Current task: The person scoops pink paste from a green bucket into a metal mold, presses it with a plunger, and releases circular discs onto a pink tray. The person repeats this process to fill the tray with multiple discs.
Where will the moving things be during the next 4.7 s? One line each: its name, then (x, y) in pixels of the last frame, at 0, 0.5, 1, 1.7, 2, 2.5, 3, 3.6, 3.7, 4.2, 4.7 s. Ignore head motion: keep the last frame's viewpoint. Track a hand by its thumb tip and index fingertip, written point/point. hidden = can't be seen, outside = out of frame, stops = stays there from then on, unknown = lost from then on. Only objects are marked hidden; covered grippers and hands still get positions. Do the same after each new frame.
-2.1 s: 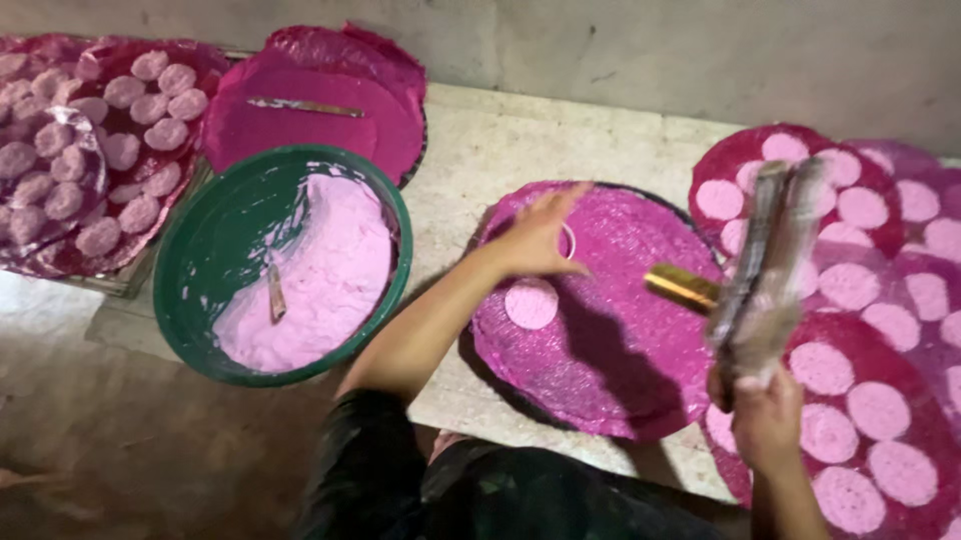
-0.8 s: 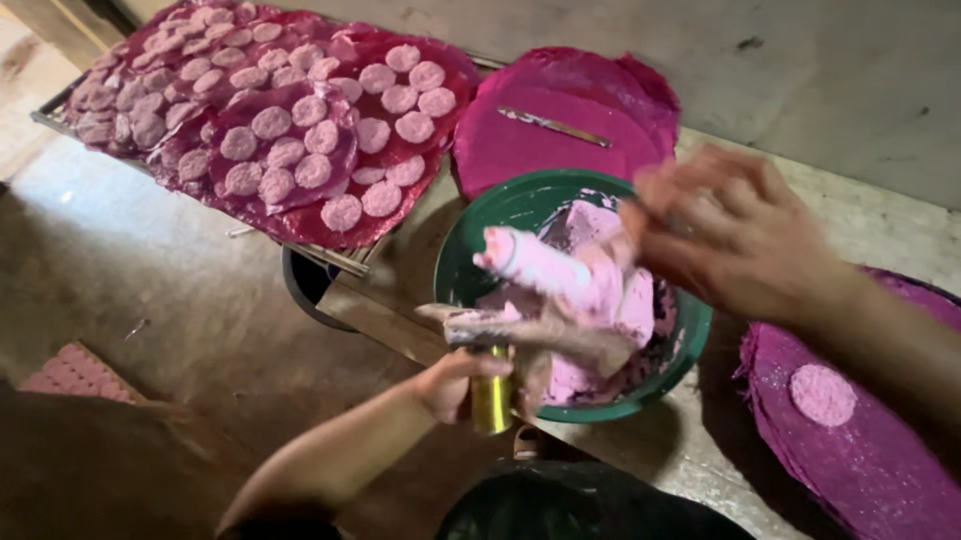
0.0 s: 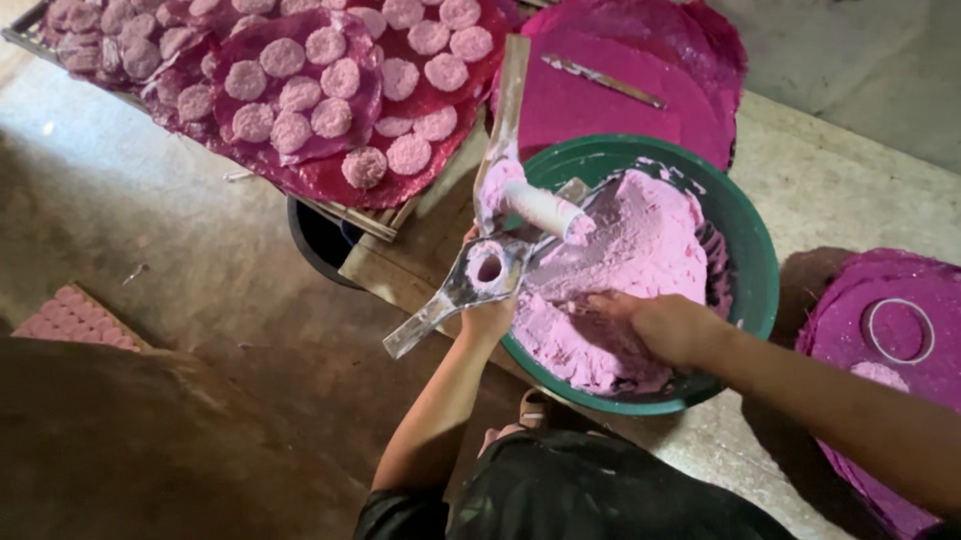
metal mold with brass nozzle: (485, 270) (495, 250) (587, 289) (528, 222) (538, 230) (570, 270) (567, 276) (555, 263) (548, 261) (519, 223) (478, 192)
plunger with wooden handle: (500, 177) (511, 166) (648, 229) (547, 134) (564, 132) (631, 223) (631, 227) (611, 194) (589, 196) (542, 131) (503, 99)
paste-covered wooden spatula: (578, 306) (686, 370) (680, 274) (591, 298) (613, 271) (629, 272) (731, 291) (727, 303) (725, 308) (594, 301) (613, 311)
left hand: (521, 260)/(490, 223) (526, 245)/(496, 205) (614, 305)/(613, 228) (545, 231)/(531, 176) (561, 231)/(545, 180) (584, 273)/(586, 225) (575, 275)/(602, 242) (569, 279)/(560, 212) (557, 270)/(554, 205) (540, 238)/(513, 169) (519, 196)/(507, 179)
right hand: (636, 325)/(588, 300) (743, 398)/(700, 370) (728, 296)/(684, 273) (636, 336)/(621, 292) (632, 300)/(630, 255) (665, 300)/(648, 297) (681, 323)/(665, 298) (658, 305)/(650, 281) (671, 313)/(651, 285) (628, 329)/(611, 291) (644, 339)/(627, 301)

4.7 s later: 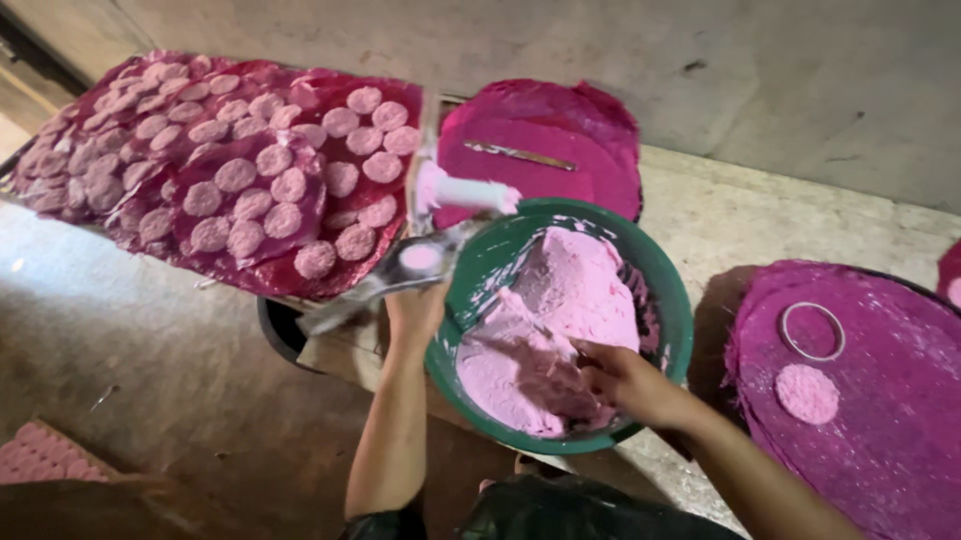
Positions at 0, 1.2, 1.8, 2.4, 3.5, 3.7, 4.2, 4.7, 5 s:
metal mold with brass nozzle: (416, 262) (937, 453) outside outside (867, 378) (874, 389) (868, 363) (874, 370) (875, 372)
plunger with wooden handle: (425, 183) outside outside outside (908, 369) (912, 378) (904, 359) (914, 364) (911, 366)
thin metal ring: (812, 330) (812, 330) (812, 330) (848, 396) (859, 393) stops
round tray lined with pink mesh: (856, 397) (856, 397) (877, 418) (939, 413) stops
left hand: (452, 261)/(440, 248) outside (753, 384)/(716, 339) (843, 448)/(842, 421) (774, 270)/(796, 276) (775, 287)/(797, 290) (794, 253)/(813, 263) (796, 264)/(817, 273) (804, 268)/(823, 279)
right hand: (582, 372)/(563, 339) outside outside outside (957, 395)/(947, 466) outside (948, 389)/(929, 436) outside/(949, 449) (949, 398)/(936, 436)

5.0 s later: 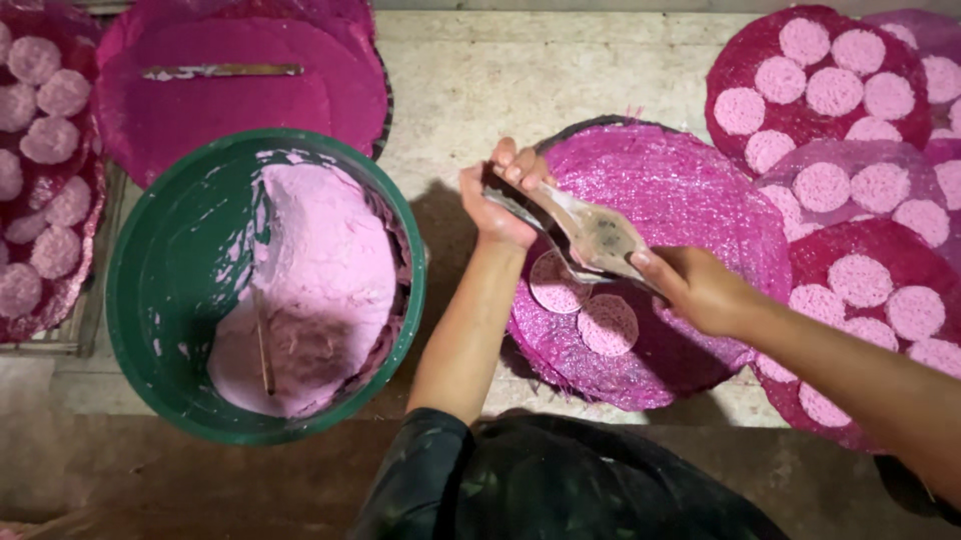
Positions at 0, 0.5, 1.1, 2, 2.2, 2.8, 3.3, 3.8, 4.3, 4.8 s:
metal mold with brass nozzle: (571, 252) (657, 215) (722, 222) (571, 225) (587, 216) (588, 213) (593, 185) (600, 195) (682, 206) (769, 241)
plunger with wooden handle: (599, 235) (716, 227) (778, 237) (588, 200) (605, 195) (605, 192) (606, 165) (622, 178) (713, 212) (804, 247)
thin metal ring: (560, 282) (569, 280) (578, 220) (570, 229) (570, 229) (570, 229) (570, 229) (570, 228) (554, 226) (554, 218)
left hand: (478, 162)/(500, 168) (564, 316)/(570, 243) (586, 246)/(576, 165) (475, 134)/(485, 153) (494, 132)/(502, 152) (500, 120)/(506, 140) (509, 93)/(513, 116) (547, 196)/(546, 182) (536, 263)/(549, 238) (585, 252)/(551, 178)
right hand: (635, 257)/(645, 288) (765, 288)/(685, 287) (818, 300)/(722, 278) (628, 207)/(637, 246) (643, 201)/(668, 242) (641, 199)/(657, 244) (650, 178)/(658, 202) (669, 196)/(668, 236) (744, 256)/(690, 272) (822, 305)/(738, 305)

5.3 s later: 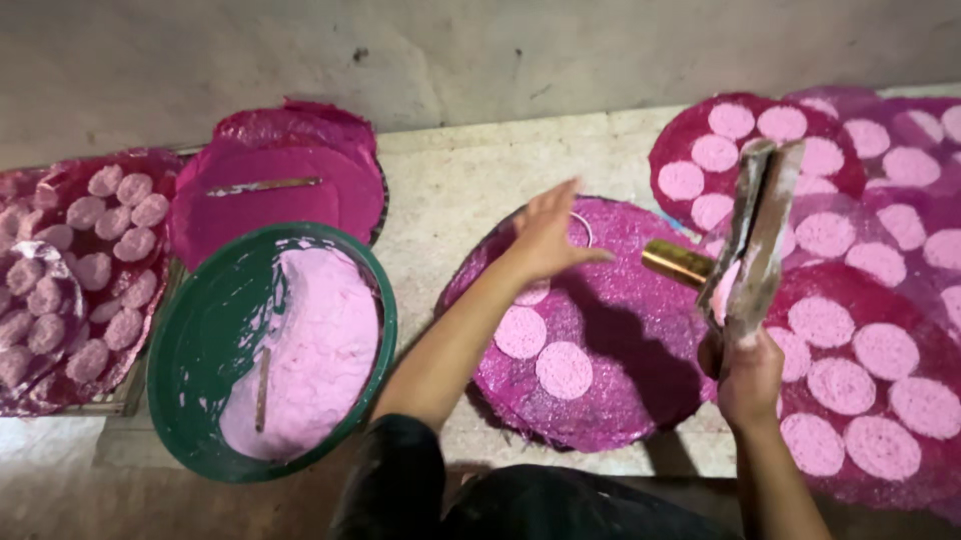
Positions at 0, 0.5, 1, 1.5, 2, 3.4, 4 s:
metal mold with brass nozzle: (721, 273) (553, 477) (331, 532) (77, 408) (33, 429) (56, 398) (47, 382)
plunger with wooden handle: (757, 278) (611, 505) (352, 537) (94, 296) outside (26, 329) (16, 315)
paste-covered wooden spatula: (263, 390) (263, 390) (263, 390) (263, 390) (259, 330) (225, 396) (267, 403)
left hand: (610, 267)/(584, 174) (566, 521)/(599, 463) (333, 485)/(357, 462) (91, 426)/(121, 393) (61, 405)/(44, 397) (79, 379)/(35, 360) (71, 369)/(37, 349)
right hand: (758, 329)/(717, 330) (648, 534)/(643, 427) (370, 539)/(417, 521) (111, 317)/(46, 281) (260, 367)/(247, 321) (232, 400)/(208, 389) (269, 413)/(236, 407)

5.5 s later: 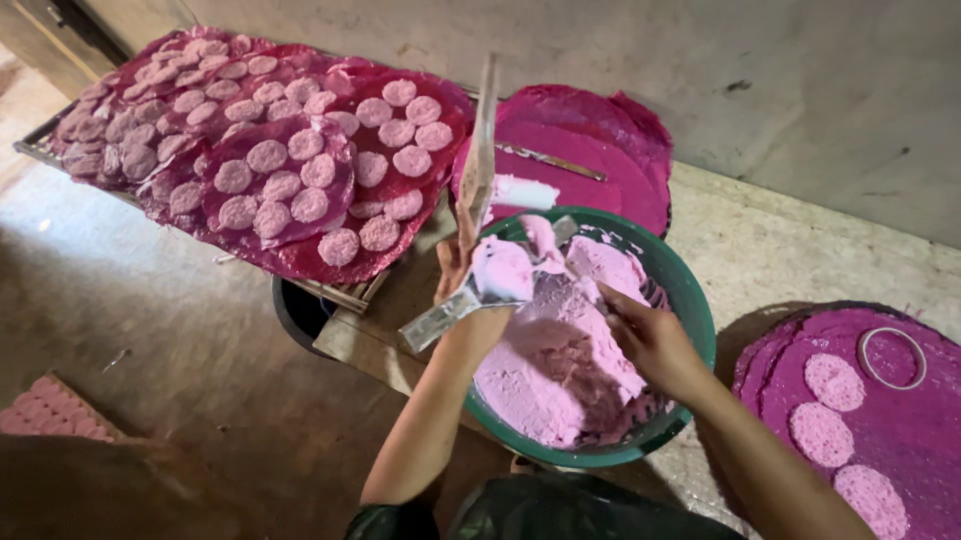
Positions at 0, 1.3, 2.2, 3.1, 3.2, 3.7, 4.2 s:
metal mold with brass nozzle: (495, 279) (539, 315) (488, 319) (487, 286) (478, 279) (468, 262) (454, 310)
plunger with wooden handle: (476, 183) (571, 234) (515, 258) (490, 197) (485, 197) (485, 185) (537, 213)
paste-covered wooden spatula: (589, 288) (660, 283) (683, 330) (556, 331) (547, 338) (557, 318) (631, 248)
left hand: (514, 271)/(495, 239) (546, 308)/(521, 250) (505, 298)/(499, 262) (508, 284)/(485, 244) (506, 284)/(479, 237) (502, 287)/(485, 245) (469, 349)/(486, 307)
right hand: (609, 325)/(596, 287) (630, 305)/(623, 296) (645, 350)/(625, 332) (572, 352)/(554, 305) (582, 365)/(561, 323) (577, 350)/(568, 314) (665, 274)/(646, 239)

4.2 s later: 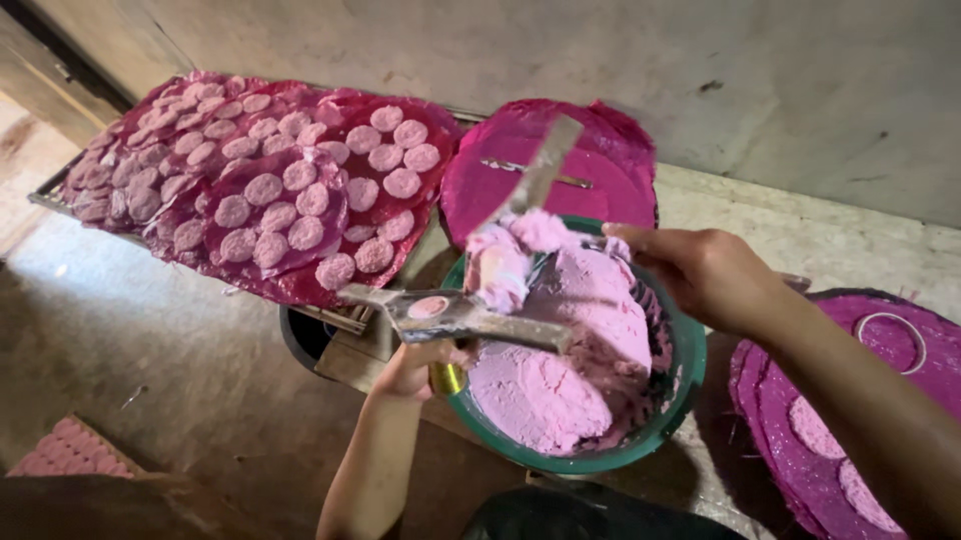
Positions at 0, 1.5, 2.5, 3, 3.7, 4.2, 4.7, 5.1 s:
metal mold with brass nozzle: (438, 318) (509, 300) (432, 309) (749, 434) outside outside outside outside
plunger with wooden handle: (514, 218) (516, 211) (467, 208) outside outside outside outside outside
thin metal ring: (890, 343) (890, 343) (890, 343) (890, 343) (890, 343) (890, 343) (890, 343) (801, 417)
paste-covered wooden spatula: (616, 245) (599, 262) (597, 317) (558, 345) stops
round tray lined with pink mesh: (859, 417) (859, 417) (859, 417) (859, 417) (859, 417) (887, 436) (918, 455) outside
left hand: (455, 355)/(470, 313) (522, 308)/(516, 263) (481, 326)/(483, 323) (773, 482)/(781, 433) outside (788, 325)/(795, 322) (790, 451)/(764, 413) (848, 412)/(832, 380)
right hand: (643, 269)/(621, 235) (614, 284)/(610, 256) (616, 311)/(616, 275) outside outside outside outside outside

